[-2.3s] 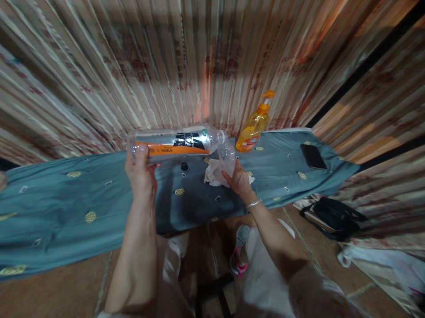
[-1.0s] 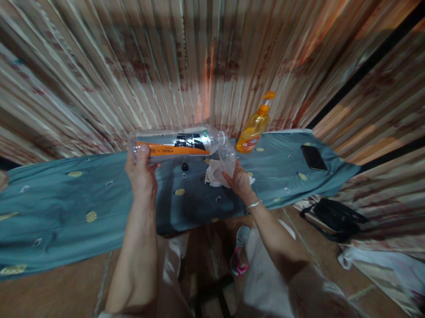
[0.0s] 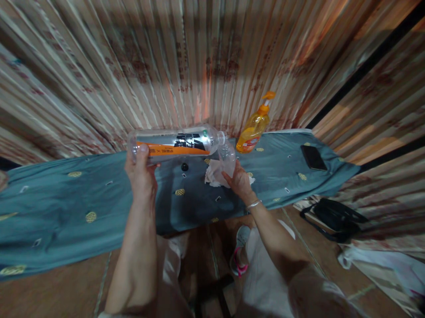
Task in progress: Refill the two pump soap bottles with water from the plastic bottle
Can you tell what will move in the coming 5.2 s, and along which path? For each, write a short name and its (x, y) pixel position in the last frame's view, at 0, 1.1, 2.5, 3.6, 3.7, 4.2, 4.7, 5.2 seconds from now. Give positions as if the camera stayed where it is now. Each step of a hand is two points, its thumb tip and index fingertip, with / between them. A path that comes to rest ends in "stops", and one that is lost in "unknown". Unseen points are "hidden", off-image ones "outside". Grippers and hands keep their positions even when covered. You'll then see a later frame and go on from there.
left hand: (147, 143)/(147, 141) (145, 144)/(144, 138) (146, 143)/(145, 138) (145, 145)/(145, 137) (145, 144)/(145, 139) (145, 145)/(140, 133) (148, 143)/(141, 133) (147, 143)/(148, 143)

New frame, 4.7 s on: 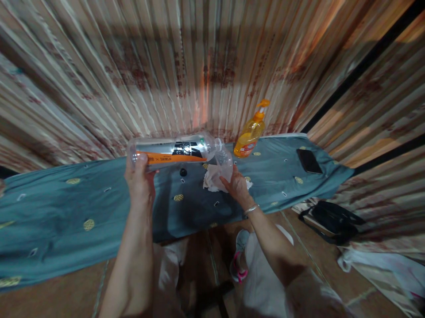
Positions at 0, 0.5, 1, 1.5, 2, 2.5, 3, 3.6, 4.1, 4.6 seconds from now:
left hand: (147, 152)/(140, 142) (146, 152)/(148, 151) (146, 153)/(144, 153) (146, 151)/(144, 151) (146, 151)/(146, 149) (146, 152)/(146, 150) (149, 153)/(147, 147) (153, 155)/(150, 151) stops

